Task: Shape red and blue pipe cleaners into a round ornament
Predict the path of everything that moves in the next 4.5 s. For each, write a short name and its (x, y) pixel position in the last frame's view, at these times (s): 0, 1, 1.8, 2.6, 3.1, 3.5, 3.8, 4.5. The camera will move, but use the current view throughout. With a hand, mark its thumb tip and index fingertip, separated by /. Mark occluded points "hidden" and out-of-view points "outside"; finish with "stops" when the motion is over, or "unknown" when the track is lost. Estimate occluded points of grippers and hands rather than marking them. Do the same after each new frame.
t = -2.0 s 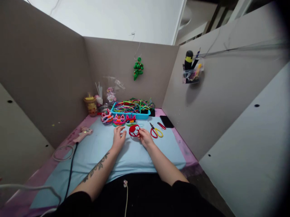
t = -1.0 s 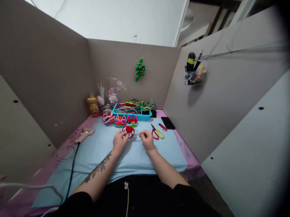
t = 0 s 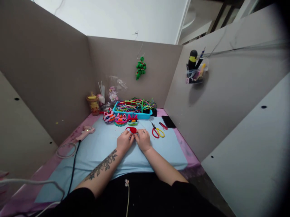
red pipe cleaner ornament: (132, 130) (132, 130) (133, 130) (133, 130) (132, 135) (133, 137) (134, 136) (135, 129)
left hand: (133, 136)/(132, 138) (130, 133)/(130, 133) (131, 134)/(132, 132) (132, 135)/(132, 132) (128, 137)/(133, 132) (130, 137)/(134, 134) (130, 136)/(134, 133) (133, 134)/(129, 131)

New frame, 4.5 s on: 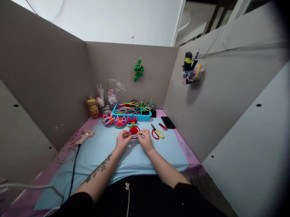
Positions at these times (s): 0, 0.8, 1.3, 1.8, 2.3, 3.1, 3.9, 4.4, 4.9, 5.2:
left hand: (133, 136)/(129, 133) (132, 135)/(126, 133) (133, 136)/(128, 132) (131, 134)/(131, 129) (131, 133)/(130, 129) (128, 133)/(126, 128) stops
right hand: (138, 134)/(137, 135) (136, 135)/(136, 135) (136, 135)/(136, 137) (136, 136)/(135, 136) (137, 135)/(136, 135) (143, 132)/(141, 130) (135, 136)/(134, 134) (136, 135)/(135, 134) (142, 133)/(141, 132) (140, 134)/(138, 134)

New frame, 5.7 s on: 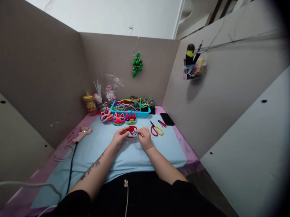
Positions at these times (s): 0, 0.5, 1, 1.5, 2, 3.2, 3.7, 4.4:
light blue pipe cleaner: (136, 134) (137, 132) (134, 134) (131, 132) (130, 134) (131, 144) (133, 143) (137, 135)
right hand: (139, 132)/(135, 132) (138, 131)/(137, 130) (134, 133)/(134, 130) (132, 133)/(132, 132) (132, 135)/(131, 136) (133, 134)/(131, 135) (135, 132)/(133, 132) (135, 132)/(133, 133)

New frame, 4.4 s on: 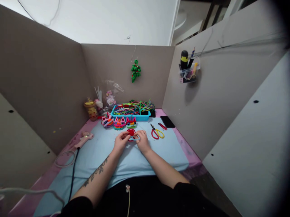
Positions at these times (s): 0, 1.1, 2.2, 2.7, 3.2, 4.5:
light blue pipe cleaner: (138, 139) (139, 129) (136, 143) (135, 136) (137, 144) (134, 146)
right hand: (136, 136)/(134, 137) (134, 136)/(133, 136) (136, 135)/(136, 136) (143, 129)/(138, 130) (136, 136)/(134, 135) (137, 136)/(136, 136)

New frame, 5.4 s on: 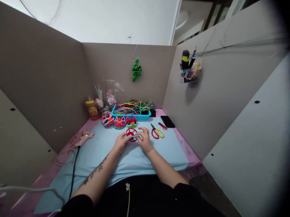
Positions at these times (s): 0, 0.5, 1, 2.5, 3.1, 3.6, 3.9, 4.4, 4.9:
light blue pipe cleaner: (134, 137) (126, 128) (121, 127) (126, 128) (127, 127) (131, 128) (130, 125) (132, 124) (138, 129)
left hand: (132, 135)/(131, 135) (134, 138)/(132, 136) (131, 134)/(129, 134) (133, 137)/(129, 133) (131, 135)/(129, 130) (131, 136)/(128, 130) (131, 135)/(128, 131) (132, 135)/(129, 129) (132, 135)/(131, 132)

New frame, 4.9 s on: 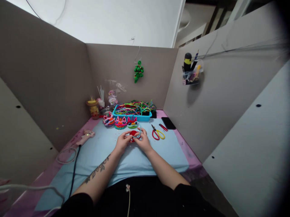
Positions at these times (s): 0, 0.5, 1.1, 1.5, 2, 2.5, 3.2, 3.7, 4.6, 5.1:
light blue pipe cleaner: (139, 130) (137, 129) (140, 126) (140, 128) (144, 133) (142, 132) (140, 134) (137, 138) (136, 138) (139, 128)
right hand: (134, 138)/(135, 137) (134, 137)/(134, 137) (137, 134)/(139, 136) (138, 133)/(138, 135) (145, 132)/(144, 129) (146, 133)/(144, 132) (141, 134)/(140, 133) (136, 137)/(137, 136) (137, 137)/(136, 133) (133, 138)/(134, 137)

